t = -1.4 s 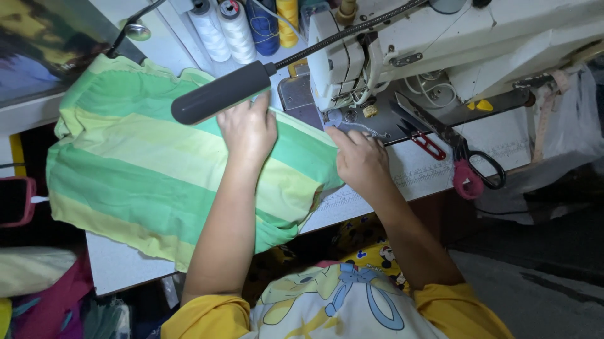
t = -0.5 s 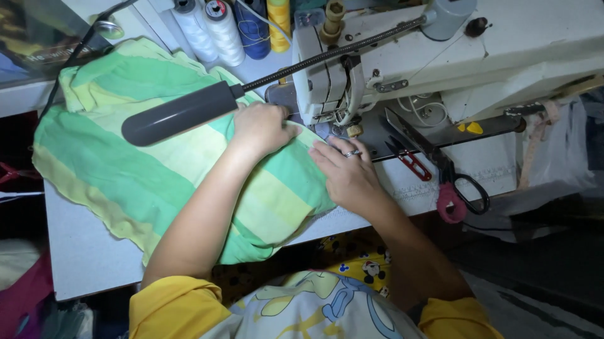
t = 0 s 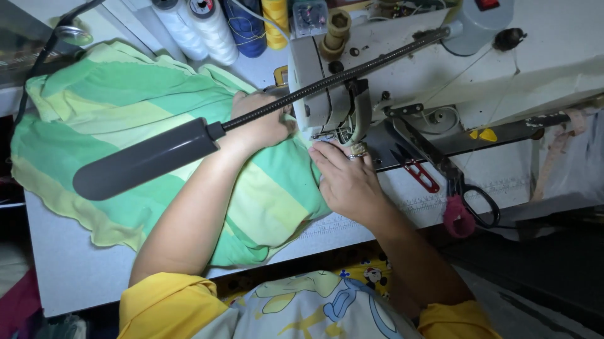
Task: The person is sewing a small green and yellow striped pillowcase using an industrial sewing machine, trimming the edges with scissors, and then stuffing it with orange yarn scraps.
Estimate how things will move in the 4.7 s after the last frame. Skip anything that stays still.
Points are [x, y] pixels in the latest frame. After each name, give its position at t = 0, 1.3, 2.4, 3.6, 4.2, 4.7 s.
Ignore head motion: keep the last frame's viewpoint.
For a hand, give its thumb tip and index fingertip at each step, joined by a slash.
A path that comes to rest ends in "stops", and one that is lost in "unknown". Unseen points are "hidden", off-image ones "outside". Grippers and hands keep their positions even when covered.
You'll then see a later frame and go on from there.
green and yellow striped pillowcase: [175, 151] [184, 147] [198, 128] [191, 128] [188, 137] [187, 134]
left hand: [292, 124]/[286, 120] [299, 147]/[297, 121] [302, 151]/[299, 116] [297, 152]/[295, 116] [311, 175]/[303, 142] [306, 177]/[306, 155]
right hand: [328, 177]/[313, 155] [323, 187]/[322, 162] outside outside [321, 195]/[317, 172] [319, 190]/[315, 169]

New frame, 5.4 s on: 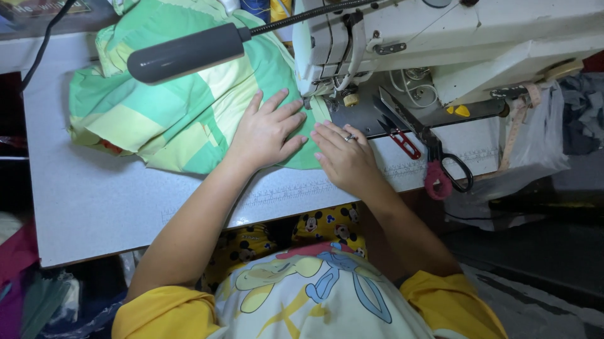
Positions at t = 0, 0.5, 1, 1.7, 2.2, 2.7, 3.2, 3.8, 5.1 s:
green and yellow striped pillowcase: [193, 94] [190, 90] [189, 88] [189, 93] [192, 90] [195, 84] [198, 85] stops
left hand: [305, 137]/[304, 115] [300, 126]/[299, 112] [299, 122]/[297, 115] [297, 116]/[296, 109] [291, 103]/[295, 94] [284, 122]/[280, 123] [286, 115]/[285, 111] [288, 123]/[290, 114] [299, 126]/[300, 124]
right hand: [315, 154]/[312, 138] [314, 142]/[312, 131] [315, 138]/[313, 128] [320, 134]/[314, 123] [319, 131]/[316, 118] [320, 107]/[322, 105] [321, 118]/[323, 115] [320, 138]/[313, 139] [322, 132]/[314, 124]

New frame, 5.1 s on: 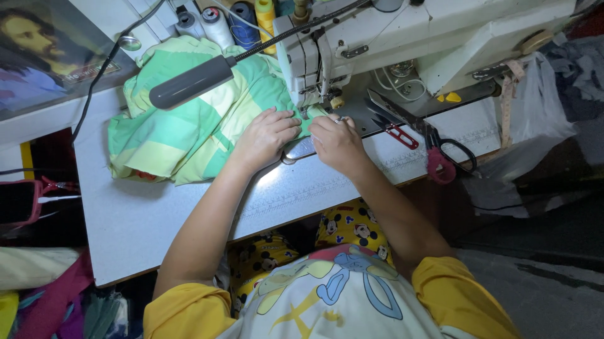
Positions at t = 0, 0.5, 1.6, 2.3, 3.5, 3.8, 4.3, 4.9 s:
green and yellow striped pillowcase: [208, 113] [205, 112] [227, 109] [174, 187] [198, 189] [206, 184] [213, 182] [214, 184]
white thread cone with red core: [217, 27] [217, 27] [217, 27] [217, 27] [206, 81] [214, 47] [220, 44] [224, 42]
left hand: [296, 135]/[297, 134] [295, 132]/[297, 131] [164, 101]/[141, 90] [28, 186]/[25, 198] [194, 92]/[185, 70] [235, 40]/[229, 34] [213, 15]/[216, 11] [213, 26]/[217, 16]
right hand: [318, 137]/[310, 132] [318, 133]/[307, 127] [241, 179]/[238, 151] [297, 190]/[286, 186] [295, 193]/[295, 189] [303, 192]/[295, 190] stops

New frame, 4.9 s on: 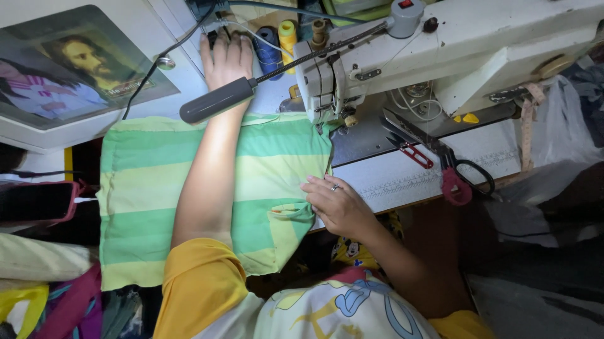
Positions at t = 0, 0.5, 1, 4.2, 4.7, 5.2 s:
left hand: [241, 49]/[245, 40] [238, 55]/[240, 48] [250, 75]/[242, 49] [318, 158]/[321, 138] [319, 158]/[322, 138] [308, 145]/[310, 129]

